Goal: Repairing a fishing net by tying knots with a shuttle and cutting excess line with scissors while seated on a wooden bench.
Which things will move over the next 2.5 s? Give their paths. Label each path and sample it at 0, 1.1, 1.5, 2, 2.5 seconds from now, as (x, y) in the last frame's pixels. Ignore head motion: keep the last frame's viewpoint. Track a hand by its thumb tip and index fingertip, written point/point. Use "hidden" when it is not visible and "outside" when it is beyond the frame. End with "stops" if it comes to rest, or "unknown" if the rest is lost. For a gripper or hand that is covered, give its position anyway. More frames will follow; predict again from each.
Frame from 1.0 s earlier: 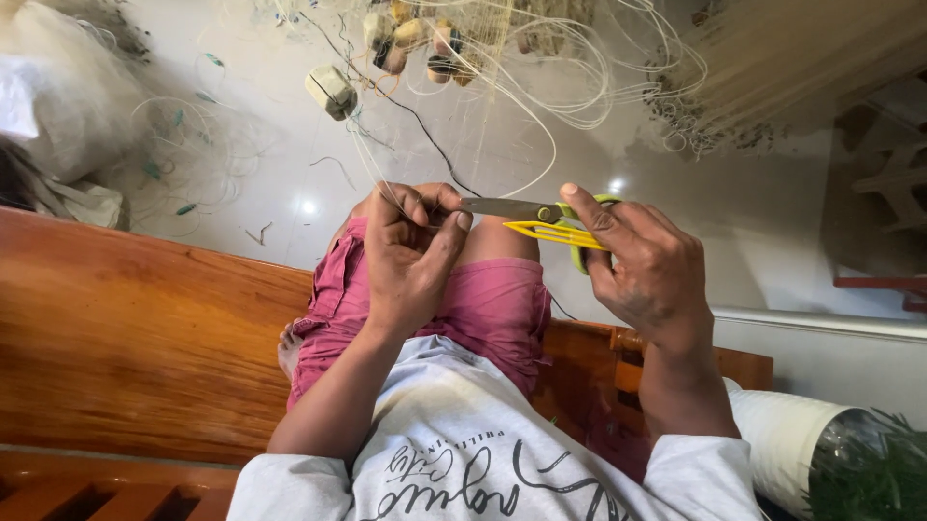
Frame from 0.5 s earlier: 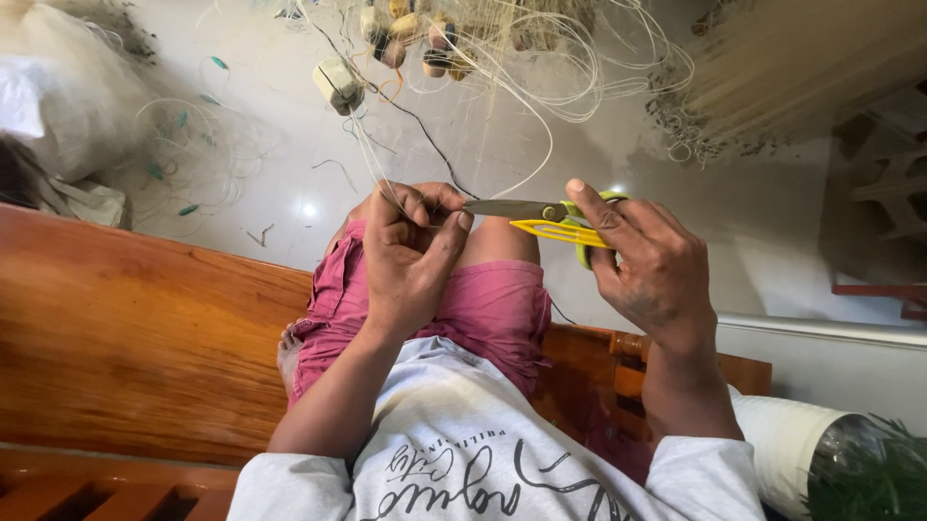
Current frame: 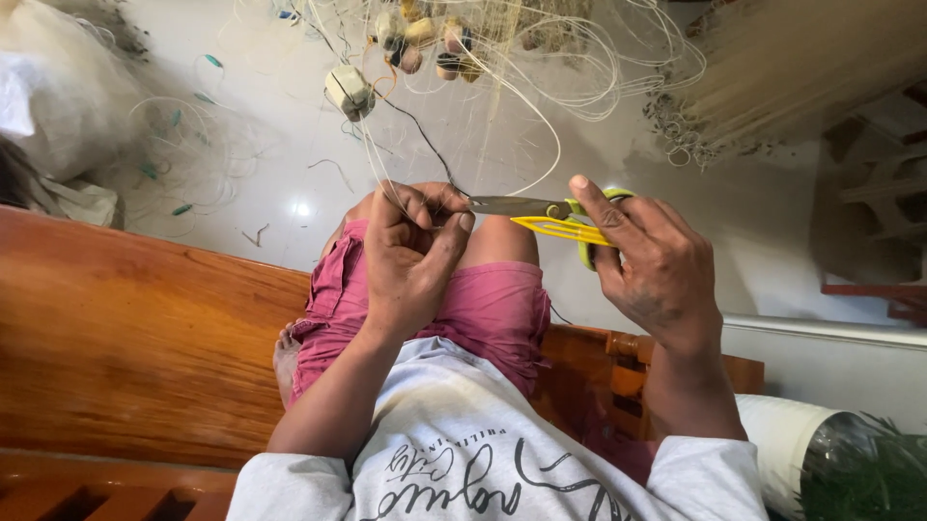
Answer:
green-handled scissors: (559, 210) (547, 206) (530, 198) (536, 201) (550, 214)
yellow netting shuttle: (565, 229) (556, 223) (536, 216) (540, 218) (565, 227)
left hand: (468, 214)/(429, 219) (435, 207)/(421, 211) stops
right hand: (605, 228)/(574, 181) (560, 229)/(558, 178) (568, 221)/(545, 172) (580, 219)/(548, 174) (566, 242)/(561, 193)

